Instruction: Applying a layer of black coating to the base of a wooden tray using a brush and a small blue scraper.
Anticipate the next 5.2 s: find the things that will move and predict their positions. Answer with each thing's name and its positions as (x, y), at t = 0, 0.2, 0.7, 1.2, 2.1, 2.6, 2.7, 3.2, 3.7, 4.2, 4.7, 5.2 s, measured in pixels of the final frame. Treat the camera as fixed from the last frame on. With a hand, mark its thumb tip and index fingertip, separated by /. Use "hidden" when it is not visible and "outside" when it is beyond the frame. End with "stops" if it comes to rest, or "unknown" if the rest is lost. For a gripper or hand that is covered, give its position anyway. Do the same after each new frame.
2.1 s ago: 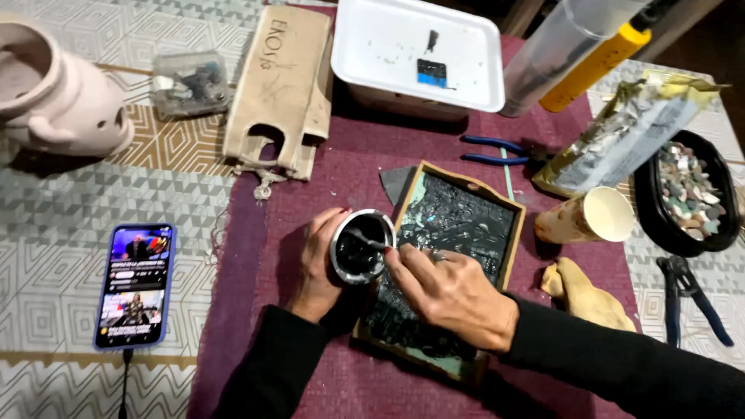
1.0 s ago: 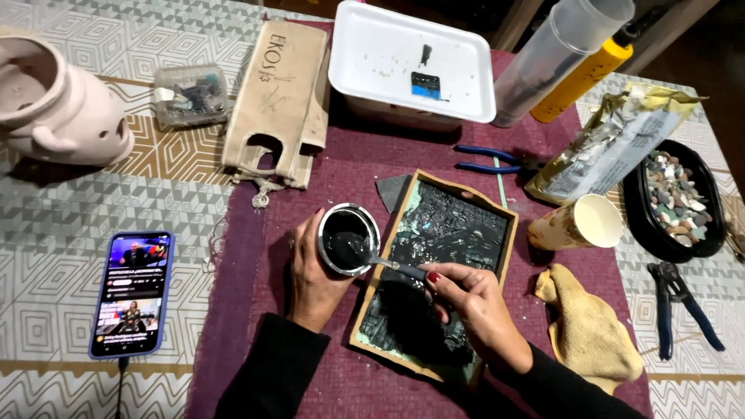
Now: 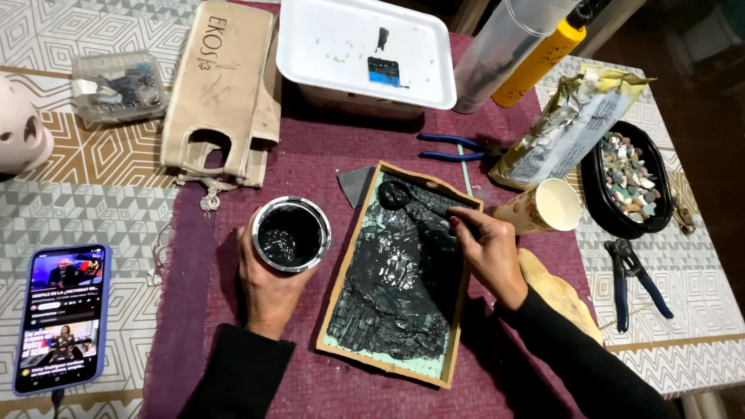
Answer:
dark-handled spoon: (433, 211) (434, 207) (429, 206) (427, 208) (429, 216) (430, 195) (430, 194) (425, 209) (425, 221) (420, 228) (418, 230) (431, 216)
right hand: (454, 224)/(447, 211) (459, 221)/(450, 207) (454, 223)/(442, 211) (451, 228)/(440, 212) (455, 226)/(447, 216) (453, 209)/(447, 200) (451, 206)/(445, 197) (449, 218)/(438, 208) (449, 231)/(440, 222) (447, 236)/(437, 229) (444, 241)/(432, 235) (458, 224)/(448, 215)

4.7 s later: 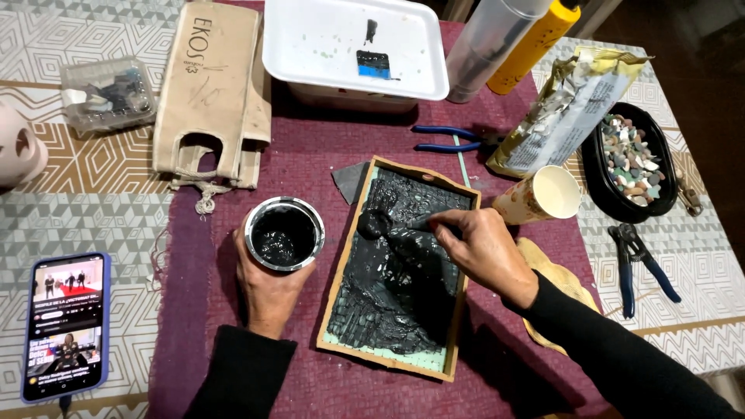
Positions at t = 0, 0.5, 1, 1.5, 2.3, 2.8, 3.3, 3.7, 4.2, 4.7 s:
tub of black coating: (284, 235) (283, 231) (279, 233) (277, 234) (275, 234) (275, 232) (276, 235) (287, 237) (287, 231) (273, 217)
dark-handled spoon: (414, 223) (427, 210) (479, 285) (474, 359) (471, 370) (474, 371) (475, 364) (487, 329) (322, 217) (304, 186)
left hand: (313, 253)/(258, 215) (312, 252)/(255, 215) (311, 252)/(250, 223) (303, 250)/(254, 220) (303, 248)/(254, 220) (303, 249)/(250, 222) (303, 251)/(250, 222) (310, 262)/(247, 218) (314, 251)/(229, 211) (302, 239)/(210, 204)
right hand: (440, 233)/(429, 228) (455, 216)/(445, 208) (506, 291)/(500, 277) (525, 396)/(506, 362) (512, 415)/(502, 384) (517, 411)/(509, 386) (522, 403)/(508, 376) (532, 365)/(521, 340) (357, 213)/(349, 207) (424, 69)/(416, 61)

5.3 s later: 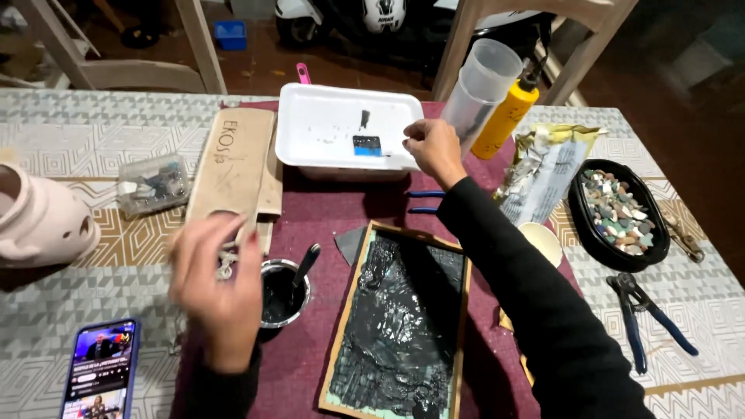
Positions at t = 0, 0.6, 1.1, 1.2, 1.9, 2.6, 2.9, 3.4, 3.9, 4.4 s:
small blue scraper: (367, 145) (367, 145) (367, 145) (367, 145) (367, 145) (367, 145) (359, 154) (359, 154) (358, 156) (354, 129)
white foam tray: (350, 128) (354, 132) (353, 127) (352, 126) (359, 131) (368, 125) (367, 131) (369, 132) (367, 134) (375, 126)
left hand: (252, 234)/(244, 222) (334, 149)/(336, 138) (339, 148)/(335, 138) (337, 147)/(332, 138) (306, 140)/(299, 127) (343, 157)/(337, 147) (361, 165)/(340, 142) (361, 167)/(343, 144) (359, 166)/(343, 144) (360, 137)/(324, 114)
right hand: (410, 143)/(410, 135) (411, 150)/(423, 142) (404, 143)/(415, 138) (402, 142)/(413, 137) (403, 168)/(398, 165) (378, 179)/(375, 179) (365, 189)/(364, 189) (360, 187)/(362, 191) (357, 188)/(359, 192) (366, 178)/(367, 177)

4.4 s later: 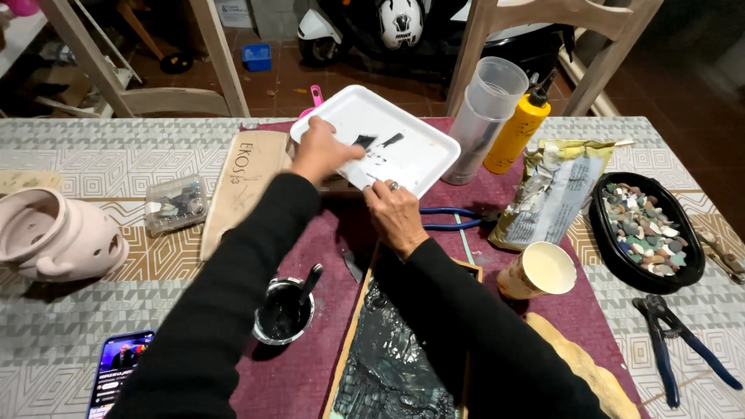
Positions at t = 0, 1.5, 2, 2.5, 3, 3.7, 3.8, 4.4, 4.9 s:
small blue scraper: (362, 143) (437, 225) (412, 275) (419, 300) (403, 286) (386, 309) (385, 317) (389, 316) (374, 327)
white foam tray: (376, 141) (316, 198) stops
left hand: (363, 152)/(328, 132) (431, 257)/(400, 247) (400, 303)/(411, 297) (358, 412)/(344, 373) (325, 372)/(317, 364) (319, 375)/(309, 359) stops
right hand: (370, 192)/(371, 191) (425, 263)/(421, 270) (406, 313)/(409, 312) (426, 308)/(421, 307) (408, 292)/(404, 283) (388, 325)/(377, 312) (389, 335)/(379, 319) (385, 327)/(378, 319) (373, 349)/(363, 339)

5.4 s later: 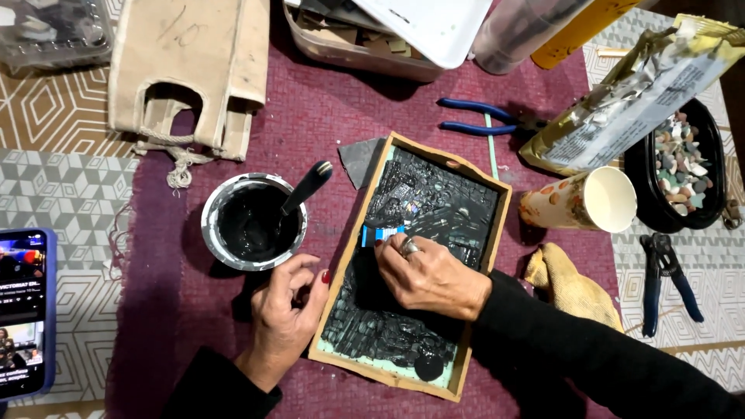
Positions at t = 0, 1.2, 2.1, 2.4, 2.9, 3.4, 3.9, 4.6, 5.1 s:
small blue scraper: (382, 233) (399, 222) (376, 251) (376, 261) (389, 226) (372, 263) (379, 268) (394, 223) (370, 265)
right hand: (394, 256)/(380, 243) (405, 247)/(397, 232) (387, 280)/(378, 269) (393, 295)/(381, 286) (398, 249)/(387, 238) (384, 290)/(373, 281) (390, 299)/(391, 290) (400, 242)/(395, 230) (377, 297)/(367, 285)

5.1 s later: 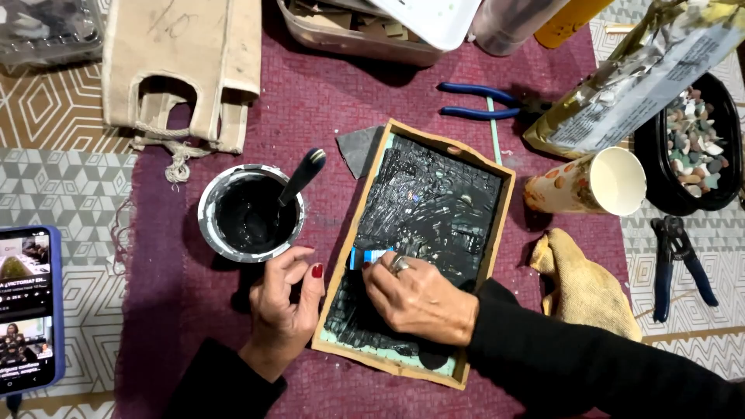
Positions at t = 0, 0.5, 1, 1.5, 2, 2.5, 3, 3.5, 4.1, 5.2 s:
small blue scraper: (371, 255) (367, 277) (386, 233) (364, 281) (366, 297) (365, 284) (382, 261) (397, 236) (409, 159) (399, 193)
right hand: (378, 288)/(369, 275) (380, 314)/(369, 299) (393, 260)/(386, 249) (377, 316)/(366, 306) (381, 326)/(372, 315) (380, 317)/(364, 305) (396, 291)/(382, 280) (423, 244)/(409, 237) (416, 175)/(409, 163) (411, 212)/(402, 200)

